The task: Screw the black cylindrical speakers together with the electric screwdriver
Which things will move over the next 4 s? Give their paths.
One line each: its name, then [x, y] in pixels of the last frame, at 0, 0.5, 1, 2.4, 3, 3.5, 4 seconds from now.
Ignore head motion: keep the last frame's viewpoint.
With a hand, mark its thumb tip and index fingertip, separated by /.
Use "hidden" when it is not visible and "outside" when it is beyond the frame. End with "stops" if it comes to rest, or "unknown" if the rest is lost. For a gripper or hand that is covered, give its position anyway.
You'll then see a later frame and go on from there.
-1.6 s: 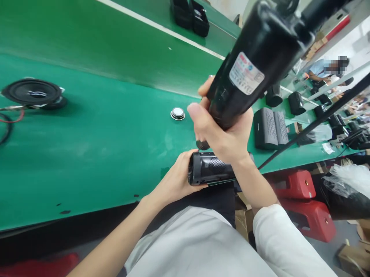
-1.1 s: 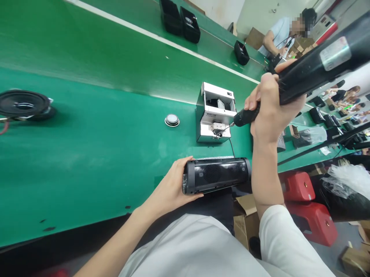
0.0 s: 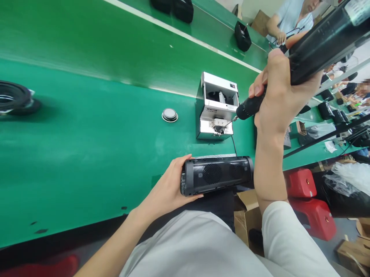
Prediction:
black electric screwdriver: [306, 58] [302, 64] [294, 61] [305, 62] [335, 101] [258, 118] hidden
black cylindrical speaker: [217, 175] [216, 174] [217, 176] [218, 174] [220, 175] [222, 169] [222, 166]
left hand: [202, 191]/[193, 156] [201, 191]/[192, 156] [200, 191]/[192, 156] [200, 188]/[193, 156] [202, 191]/[196, 156] [209, 197]/[200, 156] [210, 196]/[200, 154]
right hand: [270, 42]/[286, 49] [273, 51]/[287, 53] [247, 55]/[262, 55] [275, 43]/[272, 61] [279, 76]/[324, 59] [213, 117]/[234, 112] unknown

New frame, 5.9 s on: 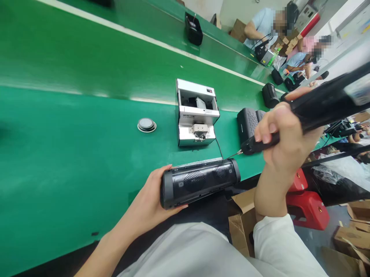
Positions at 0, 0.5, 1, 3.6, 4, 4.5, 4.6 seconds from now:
black electric screwdriver: [315, 108] [265, 136] [269, 130] [276, 134] [284, 132] [297, 81] [270, 68]
right hand: [272, 107]/[288, 99] [232, 139]/[243, 137] [243, 131]/[247, 129] [253, 130]/[259, 130] [261, 128]/[264, 129] [258, 50]/[271, 72] [238, 45]/[243, 64]

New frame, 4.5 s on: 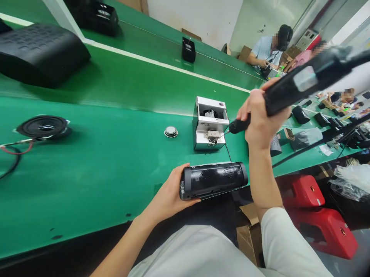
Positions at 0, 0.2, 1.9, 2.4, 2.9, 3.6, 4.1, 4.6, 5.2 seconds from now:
black electric screwdriver: [280, 94] [263, 86] hidden [327, 117] [258, 85] [293, 210] [275, 194] [265, 186] [277, 92]
black cylindrical speaker: [214, 180] [214, 180] hidden [215, 179] [214, 180] [213, 177] [223, 179] [217, 178] [215, 177]
right hand: [253, 78]/[264, 89] [241, 75]/[246, 84] unknown

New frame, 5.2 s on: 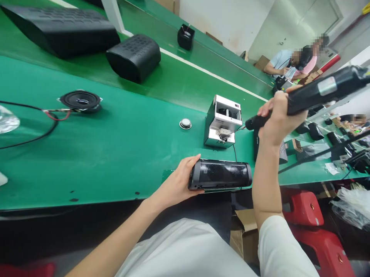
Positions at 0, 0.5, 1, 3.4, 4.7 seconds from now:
black electric screwdriver: [298, 100] [282, 94] [266, 87] hidden hidden
right hand: [276, 83]/[284, 93] [261, 79]/[270, 90] [243, 80]/[255, 83] unknown

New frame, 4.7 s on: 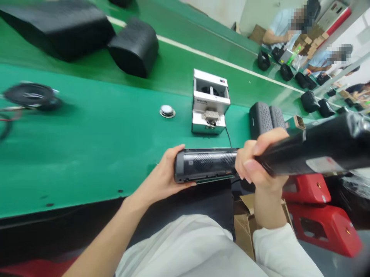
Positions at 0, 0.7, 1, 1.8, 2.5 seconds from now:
black electric screwdriver: hidden [349, 70] [280, 38] [272, 30] [252, 43]

